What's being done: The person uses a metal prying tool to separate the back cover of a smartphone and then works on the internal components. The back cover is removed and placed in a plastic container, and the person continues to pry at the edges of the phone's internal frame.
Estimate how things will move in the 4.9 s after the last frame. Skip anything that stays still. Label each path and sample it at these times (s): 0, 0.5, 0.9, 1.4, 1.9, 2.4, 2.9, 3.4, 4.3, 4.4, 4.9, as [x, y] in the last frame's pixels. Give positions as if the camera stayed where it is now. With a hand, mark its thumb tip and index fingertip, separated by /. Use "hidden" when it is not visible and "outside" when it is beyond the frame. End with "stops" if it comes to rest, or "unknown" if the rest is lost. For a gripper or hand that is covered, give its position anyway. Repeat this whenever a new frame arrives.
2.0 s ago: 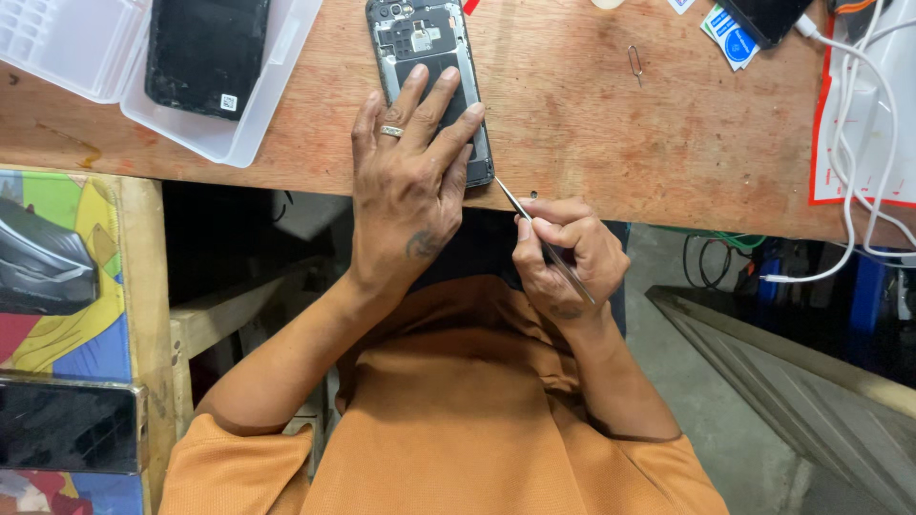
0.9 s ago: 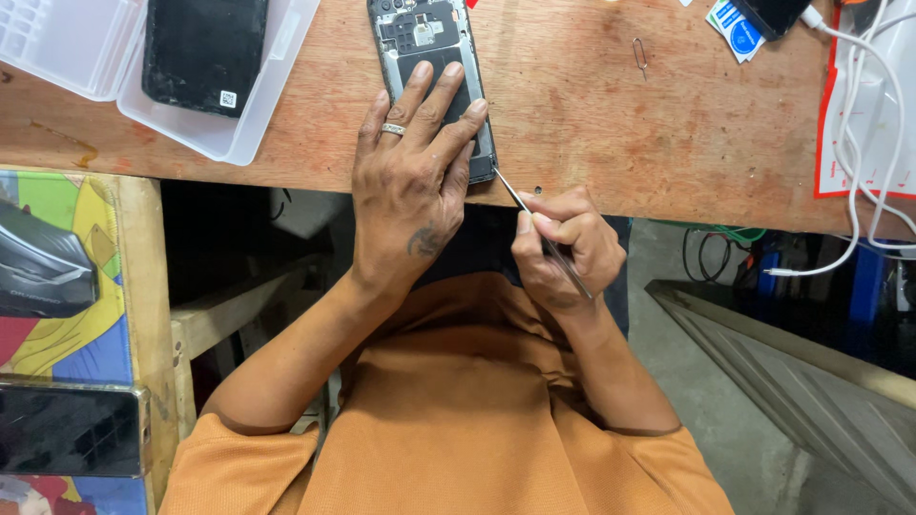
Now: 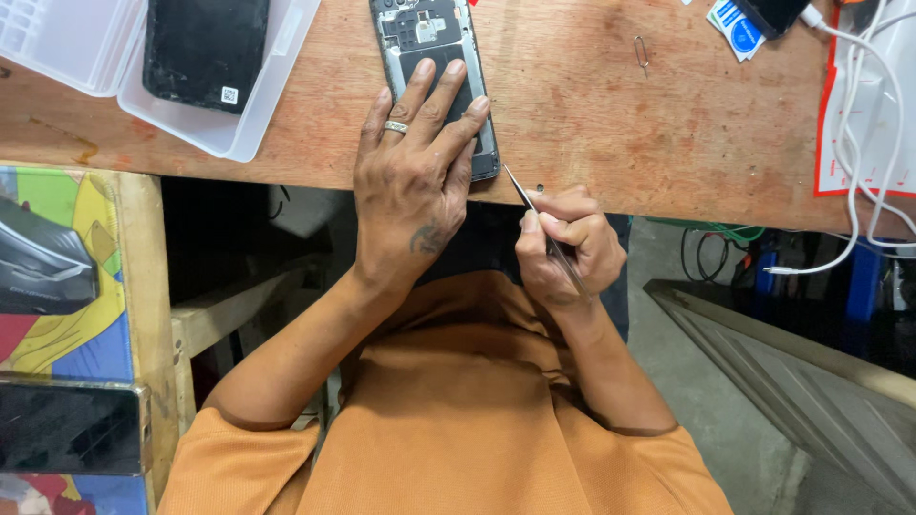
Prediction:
metal tweezers: [542, 229] [536, 230] [544, 227] [540, 215] [542, 217] [542, 222] [543, 217] [539, 217] [546, 228] [543, 227] [527, 216]
right hand: [528, 201]/[551, 221] [524, 200]/[542, 221] [530, 201]/[549, 219] [526, 194]/[546, 214] [526, 191]/[547, 211] [526, 194]/[546, 214] [526, 191]/[547, 211] [524, 191]/[547, 216] [529, 200]/[552, 222] [527, 198]/[550, 220] [514, 191]/[535, 213]

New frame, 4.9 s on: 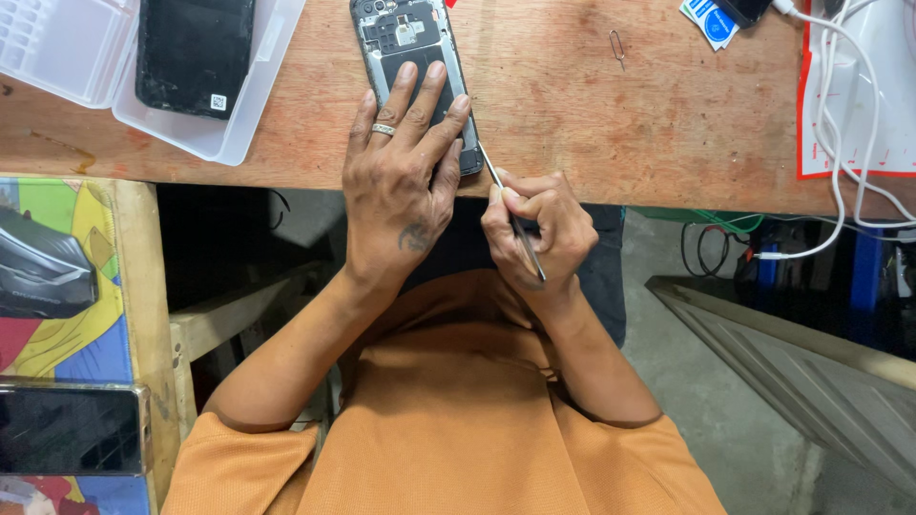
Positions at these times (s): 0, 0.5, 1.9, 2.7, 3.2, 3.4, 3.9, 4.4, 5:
metal tweezers: [511, 212] [520, 218] [527, 218] [544, 213] [552, 216] [555, 214] [530, 216] [518, 217] [525, 217]
left hand: [459, 142]/[467, 102] [459, 140]/[466, 100] [460, 143]/[467, 103] [466, 149]/[479, 121] [485, 148]/[481, 144] [488, 137]/[475, 134] [460, 146]/[460, 100] [461, 143]/[464, 108] [458, 137]/[463, 105]
right hand: [498, 188]/[518, 209] [505, 189]/[529, 212] [513, 189]/[534, 213] [528, 189]/[546, 202] [537, 190]/[553, 203] [537, 190]/[554, 200] [513, 188]/[531, 206] [497, 186]/[520, 210] [506, 191]/[527, 209]

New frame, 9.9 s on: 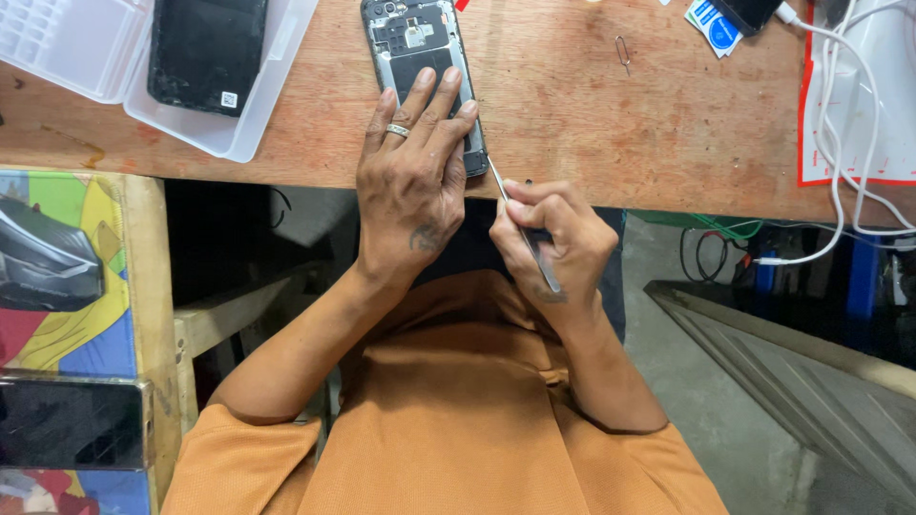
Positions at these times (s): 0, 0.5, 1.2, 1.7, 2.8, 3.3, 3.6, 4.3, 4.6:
metal tweezers: [522, 225] [524, 230] [510, 179] [510, 176] [508, 173] [505, 163] [516, 152] [537, 230] [517, 225]
left hand: [458, 142]/[469, 110] [456, 142]/[466, 104] [459, 141]/[464, 119] [460, 140]/[465, 118] [458, 139]/[463, 117] [459, 138]/[461, 117] [459, 138]/[461, 119] [465, 147]/[466, 127] [466, 146]/[464, 129]
right hand: [502, 200]/[521, 212] [501, 204]/[522, 216] [493, 159]/[510, 167] [494, 158]/[511, 163] [492, 157]/[506, 165] [486, 141]/[503, 149] [493, 134]/[506, 140] [518, 206]/[540, 220] [505, 201]/[520, 224]

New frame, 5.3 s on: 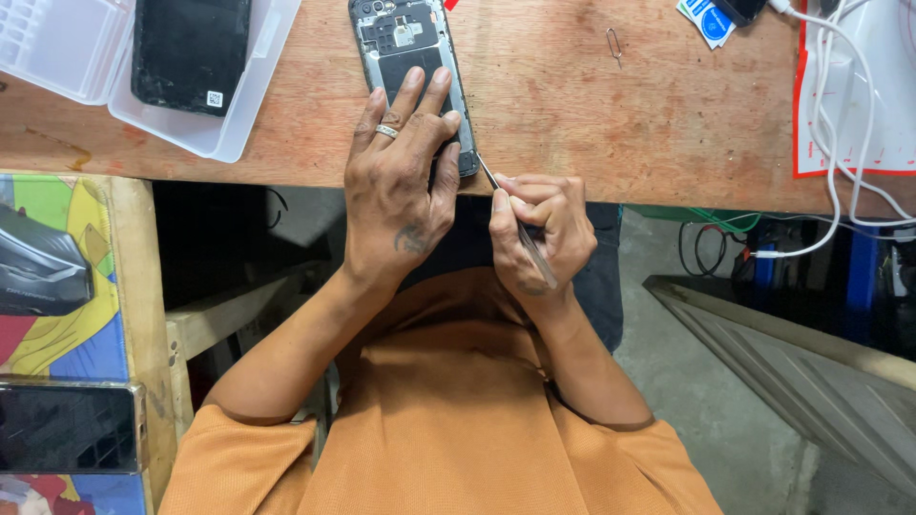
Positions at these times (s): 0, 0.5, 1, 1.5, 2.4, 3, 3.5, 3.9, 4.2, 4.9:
metal tweezers: [515, 220] [523, 221] [525, 219] [521, 220] [514, 203] [520, 187] [534, 189] [514, 176] [511, 157] [530, 219]
left hand: [454, 143]/[452, 125] [456, 143]/[453, 124] [453, 141]/[453, 119] [455, 144]/[455, 125] [456, 144]/[453, 125] [450, 144]/[454, 131] [449, 145]/[455, 133] [452, 143]/[457, 131] [452, 145]/[457, 130] [446, 153]/[455, 89]
right hand: [501, 187]/[519, 212] [507, 186]/[527, 212] [507, 182]/[524, 206] [502, 182]/[522, 209] [497, 176]/[518, 200] [474, 207]/[495, 170] [471, 192]/[497, 171] [477, 167]/[487, 165] [490, 155]/[490, 142] [513, 200]/[529, 191]

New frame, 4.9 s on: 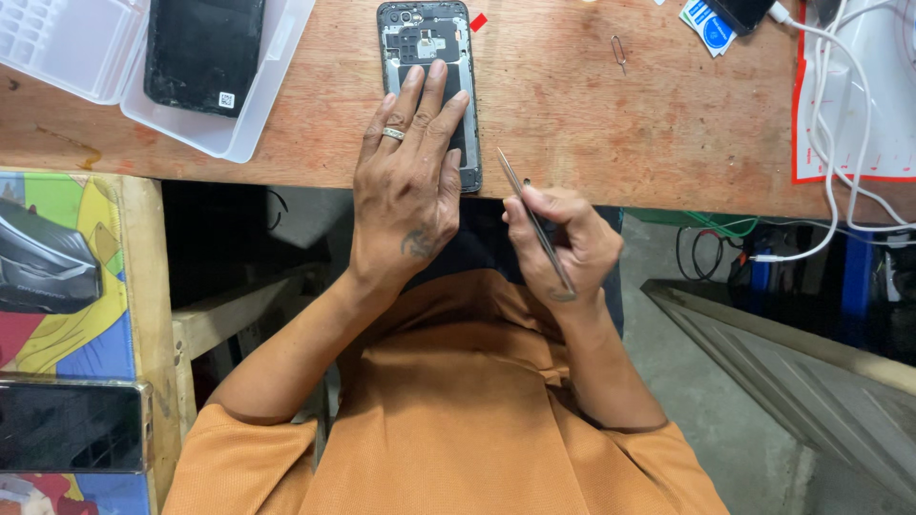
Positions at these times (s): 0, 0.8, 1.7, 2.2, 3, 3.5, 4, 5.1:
metal tweezers: [534, 220] [504, 235] [515, 228] [502, 237] [501, 235] [500, 184] [531, 184] [514, 215]
right hand: [516, 202]/[533, 193] [487, 195]/[504, 220] [500, 188]/[519, 214] [485, 207]/[504, 219] [480, 203]/[496, 208] [479, 156]/[501, 166] [500, 161]/[496, 138] [486, 184]/[510, 195]

